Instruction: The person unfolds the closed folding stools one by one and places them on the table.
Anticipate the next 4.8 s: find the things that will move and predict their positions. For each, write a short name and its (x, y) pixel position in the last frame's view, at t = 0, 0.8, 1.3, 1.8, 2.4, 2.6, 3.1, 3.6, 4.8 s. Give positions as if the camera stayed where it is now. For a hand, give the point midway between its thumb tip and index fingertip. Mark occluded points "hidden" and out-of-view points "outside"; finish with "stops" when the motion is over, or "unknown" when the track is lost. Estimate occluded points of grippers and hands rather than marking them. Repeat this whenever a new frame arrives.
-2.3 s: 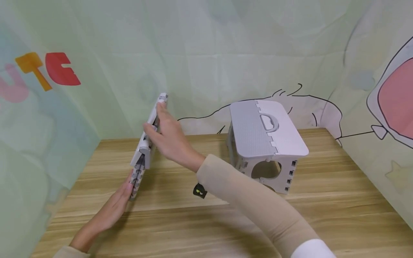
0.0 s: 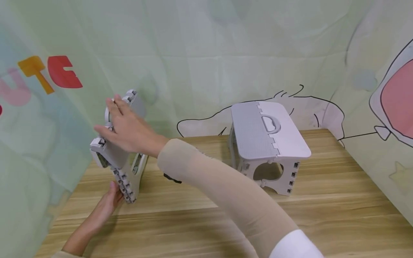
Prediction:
right hand: (96, 112) (90, 110) (87, 110) (89, 110) (90, 110) (98, 107) (125, 110) (136, 138) (113, 174)

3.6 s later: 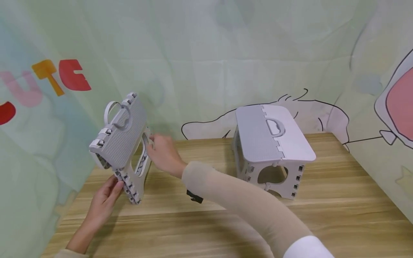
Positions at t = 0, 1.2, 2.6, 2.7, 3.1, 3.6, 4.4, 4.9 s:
light gray folding stool: (125, 148) (126, 147) (125, 148) (125, 148) (127, 148) (131, 148) (137, 148) (139, 148)
right hand: (142, 140) (119, 175) (120, 177) (121, 177) (125, 176) (131, 175) (140, 175) (145, 175)

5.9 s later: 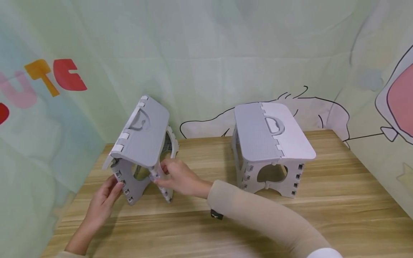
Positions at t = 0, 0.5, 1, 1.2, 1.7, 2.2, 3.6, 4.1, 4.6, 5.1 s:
left hand: (116, 176) (117, 176) (117, 176) (117, 176) (117, 176) (118, 177) (117, 176) (96, 168) (90, 148) (111, 129)
right hand: (150, 176) (153, 175) (155, 175) (156, 175) (157, 175) (159, 175) (161, 175) (168, 159) (167, 132) (151, 123)

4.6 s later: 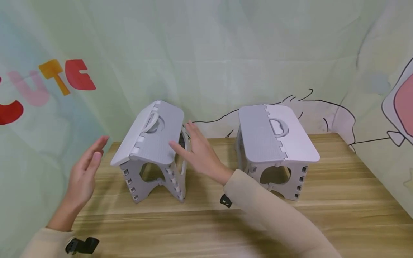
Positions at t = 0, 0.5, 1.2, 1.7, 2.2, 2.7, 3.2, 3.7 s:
left hand: (98, 145) (118, 128) (135, 126) (136, 127) unknown
right hand: (172, 132) (157, 123) (152, 123) (151, 126) unknown

